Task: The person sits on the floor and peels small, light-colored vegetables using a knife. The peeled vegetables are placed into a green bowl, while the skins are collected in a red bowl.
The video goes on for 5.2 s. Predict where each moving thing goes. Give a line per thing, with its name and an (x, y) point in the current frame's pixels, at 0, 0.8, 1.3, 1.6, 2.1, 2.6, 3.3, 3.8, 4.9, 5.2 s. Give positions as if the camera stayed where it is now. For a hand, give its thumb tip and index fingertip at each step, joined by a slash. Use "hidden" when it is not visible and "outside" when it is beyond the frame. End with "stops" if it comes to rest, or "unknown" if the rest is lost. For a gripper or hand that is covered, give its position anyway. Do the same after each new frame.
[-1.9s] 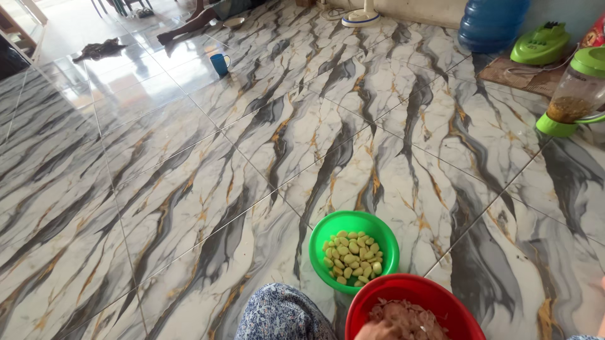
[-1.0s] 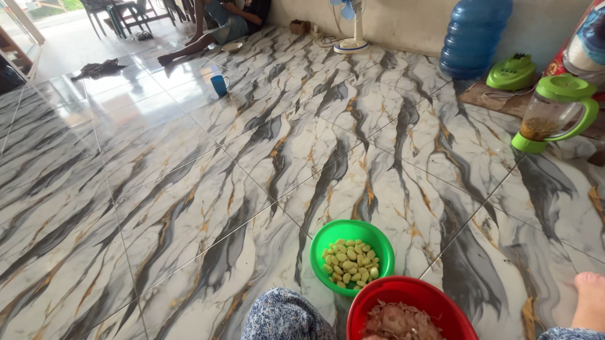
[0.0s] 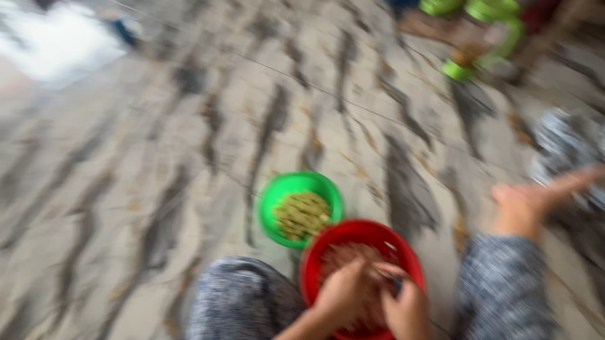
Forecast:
small knife with dark teal handle: hidden (387, 275) (385, 279) (391, 276) (389, 281) (396, 284) (401, 280) (392, 287) (403, 291) (404, 289)
garlic clove: hidden (375, 269) (378, 268) (383, 270) (382, 263) (391, 273) (381, 260) (381, 266) (387, 270) (385, 266)
left hand: (366, 283)/(366, 267) (367, 265)/(373, 262) (376, 273)/(377, 263) (380, 277)/(381, 264) (378, 272)/(378, 257) (386, 282)/(386, 265) (380, 275)/(382, 256) (378, 277)/(380, 260) (383, 279)/(385, 261) (382, 271)/(384, 254)

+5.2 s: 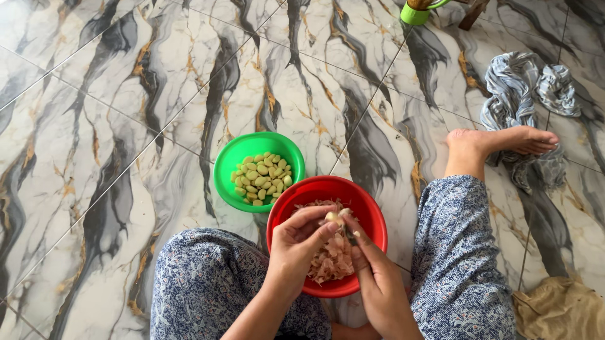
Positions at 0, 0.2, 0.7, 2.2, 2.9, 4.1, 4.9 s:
small knife with dark teal handle: (353, 238) (365, 231) (352, 234) (347, 232) (365, 237) (347, 239) (357, 246)
garlic clove: (334, 219) (334, 219) (341, 226) (335, 225) (325, 220) (330, 220) (318, 209)
left hand: (331, 223)/(334, 208) (332, 224)/(332, 208) (339, 237)/(336, 218) (334, 234)/(330, 210) (325, 225)/(322, 205) (327, 227)/(329, 211) (313, 214)/(312, 196)
right hand: (354, 250)/(348, 218) (368, 240)/(362, 213) (351, 247)/(346, 216) (351, 247)/(350, 215) (364, 239)/(362, 215) (348, 251)/(345, 218) (361, 242)/(354, 229)

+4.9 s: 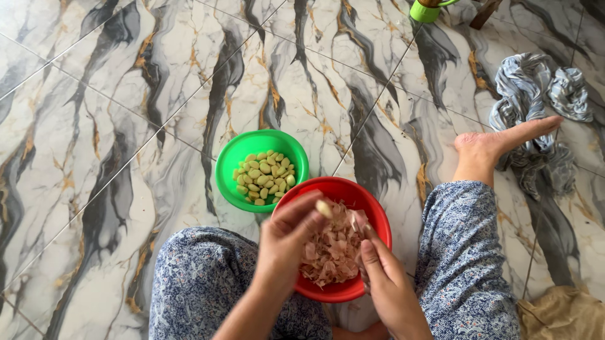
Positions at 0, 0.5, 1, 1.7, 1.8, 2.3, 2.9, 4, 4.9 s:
small knife with dark teal handle: (363, 247) (389, 255) (362, 254) (377, 252) (383, 247) hidden hidden hidden hidden
white unpeeled garlic piece: hidden hidden (341, 237) (355, 235) (348, 236) (348, 217) (365, 224) (369, 213) (363, 216)
left hand: (320, 214)/(319, 195) (319, 242)/(324, 237) (336, 247)/(337, 241) (344, 233)/(348, 224) (337, 226)/(348, 226) (336, 218)/(345, 208) (360, 231)/(360, 214) (364, 223)/(369, 206) (347, 211)/(360, 218)
right hand: (367, 243)/(359, 229) (363, 248)/(369, 250) (349, 248)/(356, 228) (354, 240)/(355, 225) (354, 239)/(352, 227) (366, 242)/(365, 215) (375, 235)/(370, 230) (385, 227)/(377, 218) (381, 227)/(370, 217)

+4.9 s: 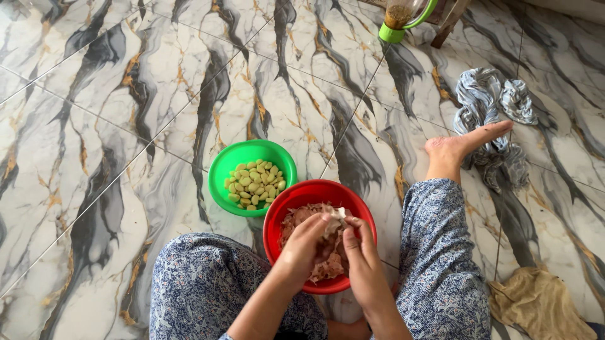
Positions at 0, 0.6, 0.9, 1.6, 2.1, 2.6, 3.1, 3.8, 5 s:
small knife with dark teal handle: hidden (328, 227) (334, 228) (353, 257) hidden hidden hidden (355, 256) (345, 268)
white unpeeled garlic piece: (337, 220) (325, 212) (331, 219) (340, 229) (324, 215) (335, 230) (324, 221) (302, 237) (290, 228)
slim garlic clove: hidden hidden hidden hidden hidden hidden hidden (330, 229) (320, 222)
left hand: (322, 216)/(334, 222) (311, 211)/(325, 208) (321, 217)/(337, 220) (339, 227)/(336, 230) (313, 216)/(322, 216) (331, 233)/(334, 224) (316, 219)/(320, 222) (301, 224)/(310, 228) (317, 229)/(322, 216)
right hand: (353, 228)/(343, 221) (336, 236)/(337, 208) (340, 232)/(345, 217) (357, 233)/(348, 233) (341, 237)/(336, 214) (352, 228)/(348, 228) (362, 225)/(347, 224) (337, 225)/(333, 235) (340, 232)/(321, 217)

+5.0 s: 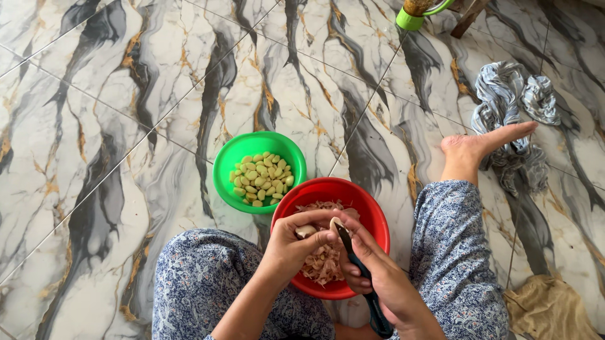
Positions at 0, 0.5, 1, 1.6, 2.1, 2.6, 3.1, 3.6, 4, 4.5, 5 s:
small knife with dark teal handle: (362, 274) (369, 272) (349, 247) (351, 241) (352, 246) (351, 251) (345, 253) (355, 251) (360, 242) (356, 243) (360, 249)
white unpeeled garlic piece: (304, 230) (310, 230) (300, 226) (302, 233) (304, 232) (307, 231) (306, 232) (309, 232) (308, 234) (308, 239) (311, 242)
left hand: (333, 233)/(338, 219) (338, 237)/(341, 223) (333, 228)/(329, 215) (335, 231)/(333, 217) (333, 227)/(333, 210) (333, 230)/(329, 221) (331, 231)/(326, 223) (336, 226)/(338, 222) (336, 227)/(341, 220) stops
right hand: (357, 237)/(336, 219) (365, 237)/(345, 218) (350, 243)/(341, 215) (353, 242)/(347, 216) (353, 240)/(344, 222) (353, 248)/(350, 219) (351, 251)/(344, 221) (361, 243)/(350, 221) (360, 245)/(361, 212) (357, 246)/(356, 219) (354, 252)/(355, 220)

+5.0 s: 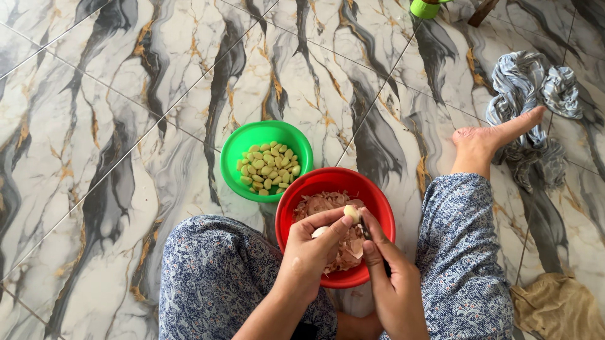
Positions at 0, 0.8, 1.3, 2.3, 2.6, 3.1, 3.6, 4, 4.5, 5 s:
small knife with dark teal handle: (370, 241) (368, 234) (385, 233) (354, 246) (360, 239) (354, 243) (363, 242) (360, 250) (353, 240) (370, 272)
white unpeeled garlic piece: (320, 232) (322, 239) (323, 241) (312, 234) (314, 233) (313, 234) (277, 202) (281, 187) (340, 217) (347, 223)
slim garlic clove: (352, 214) (354, 221) (354, 232) (340, 221) (343, 223) (340, 224) (303, 185) hidden hidden hidden
left hand: (347, 219)/(353, 211) (350, 227)/(353, 220) (354, 233)/(358, 228) (338, 224)/(341, 217) (339, 226)/(342, 220) (340, 225)/(342, 220) (296, 196)/(296, 187) (280, 187)/(286, 177) (333, 214)/(340, 209) (338, 222)/(347, 214)
right hand: (363, 244)/(365, 212) (369, 242)/(368, 218) (381, 235)/(377, 211) (353, 253)/(355, 218) (364, 248)/(363, 224) (353, 253)/(354, 222) (361, 242)/(361, 227) (341, 247)/(351, 242) (359, 234)/(344, 211) (374, 236)/(357, 217)

